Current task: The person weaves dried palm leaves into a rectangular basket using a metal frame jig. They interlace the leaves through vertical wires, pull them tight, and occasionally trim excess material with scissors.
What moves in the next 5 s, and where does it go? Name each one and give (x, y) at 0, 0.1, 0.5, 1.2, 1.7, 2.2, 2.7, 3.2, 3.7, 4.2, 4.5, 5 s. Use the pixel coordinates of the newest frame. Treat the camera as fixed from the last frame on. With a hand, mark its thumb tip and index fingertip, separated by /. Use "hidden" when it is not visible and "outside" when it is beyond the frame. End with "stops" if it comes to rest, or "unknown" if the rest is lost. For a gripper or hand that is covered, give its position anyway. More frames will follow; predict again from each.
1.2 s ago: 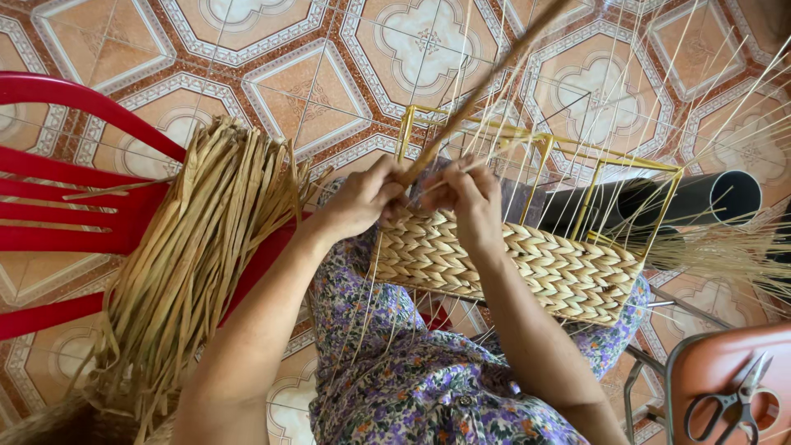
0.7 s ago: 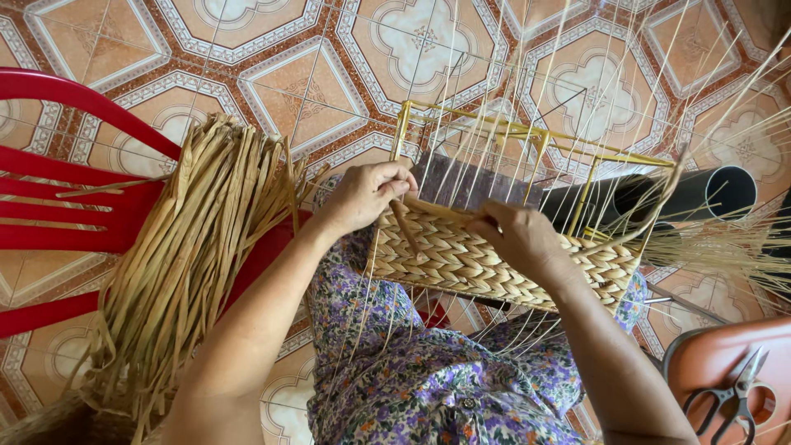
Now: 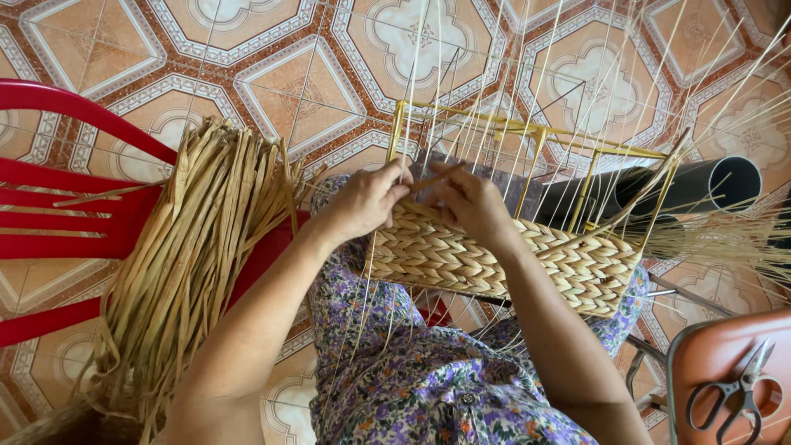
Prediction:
long dried palm leaf strand: (556, 247) (559, 248) (544, 260) (561, 224) (586, 123) (563, 212) (556, 250) (552, 261) (544, 262) (535, 261) (534, 268) (564, 274)
short dried palm leaf strand: (435, 178) (428, 170) (433, 202) (444, 215) (453, 225) (456, 223) (446, 222) (455, 190) (461, 201) hidden hidden hidden
left hand: (408, 190)/(405, 188) (402, 187)/(401, 185) (405, 195)/(417, 193) (426, 199)/(426, 192) (417, 184)/(419, 184) (434, 196)/(436, 197) (426, 183)/(430, 171) (442, 197)/(440, 197) (448, 204)/(456, 200) (362, 149)/(362, 153) (383, 197)/(389, 184) (380, 199)/(387, 201)
right hand: (442, 191)/(435, 178) (426, 187)/(425, 183) (444, 205)/(462, 200) (484, 215)/(489, 210) (485, 163)/(478, 167) (493, 218)/(502, 201) (470, 239)/(478, 216) (475, 193)/(468, 188) (475, 206)/(483, 194) (480, 220)/(484, 218) (543, 280)/(541, 276) (605, 325)/(603, 319)

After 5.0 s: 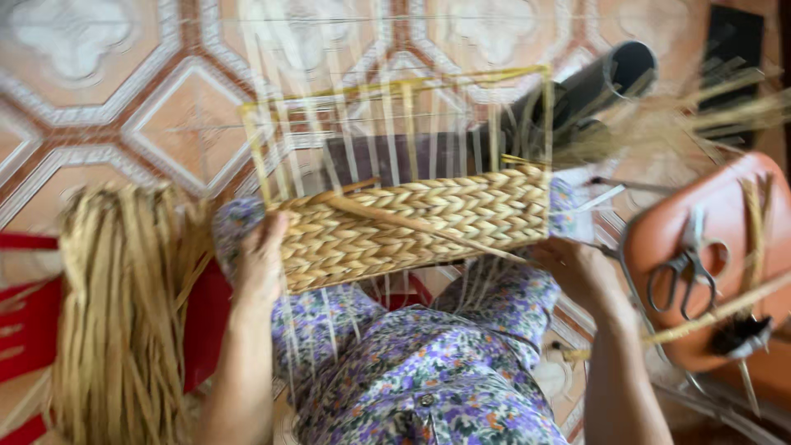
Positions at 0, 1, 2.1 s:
woven basket on yellow metal frame: (405, 204) (381, 176) (384, 169)
long dried palm leaf strand: (439, 232) (534, 216) (534, 216)
dark metal scissors: (688, 260) (666, 242) (499, 186)
left hand: (275, 218)/(289, 215) (300, 250)/(285, 226) (372, 262)/(362, 221)
right hand: (535, 254)/(535, 248) (624, 276)/(652, 259) (465, 216)/(490, 184)

